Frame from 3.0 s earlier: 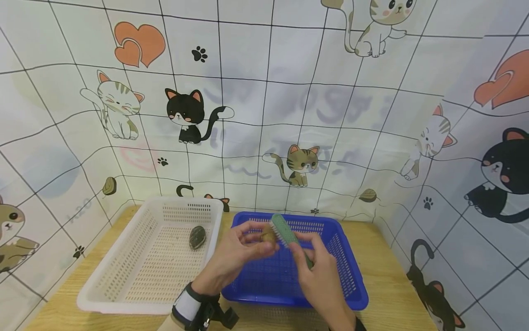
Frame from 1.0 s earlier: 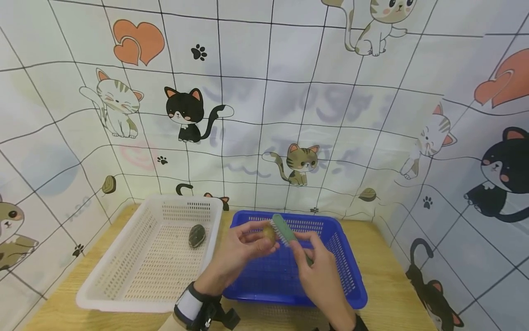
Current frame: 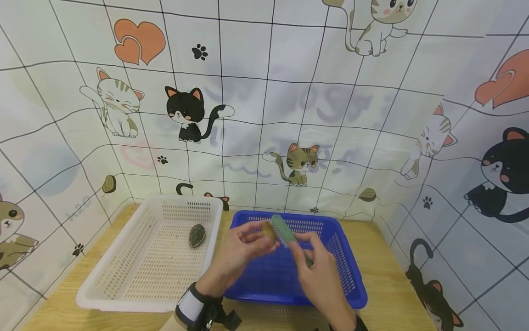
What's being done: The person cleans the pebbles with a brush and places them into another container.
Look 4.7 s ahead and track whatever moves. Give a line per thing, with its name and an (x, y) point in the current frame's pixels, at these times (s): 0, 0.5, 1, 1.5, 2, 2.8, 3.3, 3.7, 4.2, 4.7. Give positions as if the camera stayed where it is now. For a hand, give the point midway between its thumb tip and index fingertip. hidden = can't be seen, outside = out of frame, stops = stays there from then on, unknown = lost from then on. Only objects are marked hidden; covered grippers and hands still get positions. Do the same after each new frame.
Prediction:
yellow-brown pebble: (269, 232) (272, 235) (263, 229) (263, 227) (264, 229) (273, 242) (267, 238) (268, 235) (270, 238) (271, 243)
left hand: (273, 230) (276, 234) (269, 228) (270, 230) (271, 229) (280, 241) (276, 236) (275, 233) (277, 235) (280, 242)

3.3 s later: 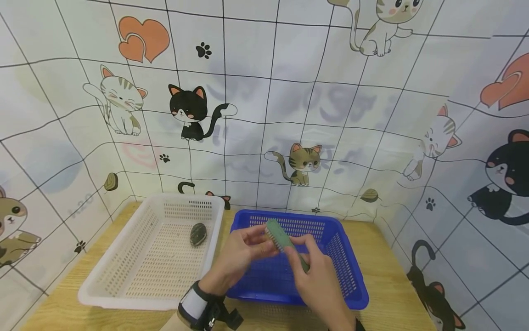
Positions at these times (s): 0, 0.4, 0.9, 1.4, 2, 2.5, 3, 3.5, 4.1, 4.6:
green scrub brush: (287, 244) (291, 242) (292, 242) (288, 243) (300, 237) (302, 237) stops
yellow-brown pebble: (269, 237) (270, 234) (272, 237) (273, 242) (274, 240) (262, 238) (232, 226) (201, 224) (185, 216) hidden
left hand: (278, 235) (277, 232) (279, 235) (283, 242) (281, 239) (268, 237) (239, 228) (209, 225) (191, 223) (182, 232)
right hand: (291, 245) (294, 244) (295, 244) (292, 245) (304, 238) (305, 237) stops

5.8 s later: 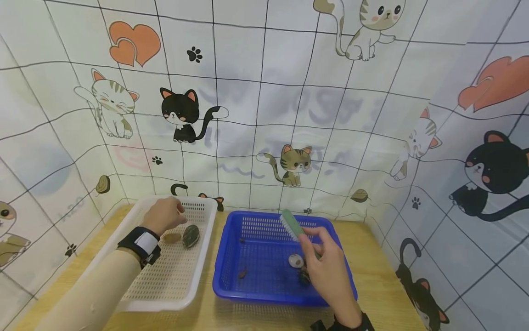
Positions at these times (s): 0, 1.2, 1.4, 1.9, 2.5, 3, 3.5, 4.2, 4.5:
green scrub brush: (300, 235) (314, 229) (317, 227) (321, 225) (321, 227) (323, 225) (322, 225) (309, 230) (300, 233)
whitish-grey pebble: (296, 261) (296, 261) (296, 261) hidden hidden hidden (287, 225) (271, 227) (268, 229)
left hand: (187, 218) (286, 245) (294, 251) (300, 264) (304, 265) (300, 257) (292, 230) (275, 226) (269, 226)
right hand: (304, 234) (319, 227) (323, 227) (327, 225) (327, 228) (330, 226) (328, 226) (314, 231) (303, 234)

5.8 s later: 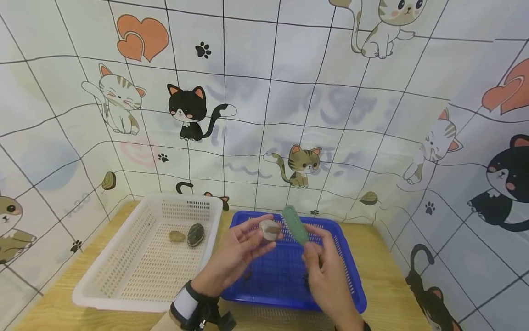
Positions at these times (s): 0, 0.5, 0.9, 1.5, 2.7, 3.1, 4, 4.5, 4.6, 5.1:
green scrub brush: (302, 234) (288, 243) (288, 245) (282, 244) (282, 238) (278, 241) (287, 237) (283, 239) (285, 237) (281, 240)
right hand: (308, 235) (293, 245) (292, 246) (287, 249) (286, 240) (283, 244) (290, 239) (286, 240) (288, 239) (285, 242)

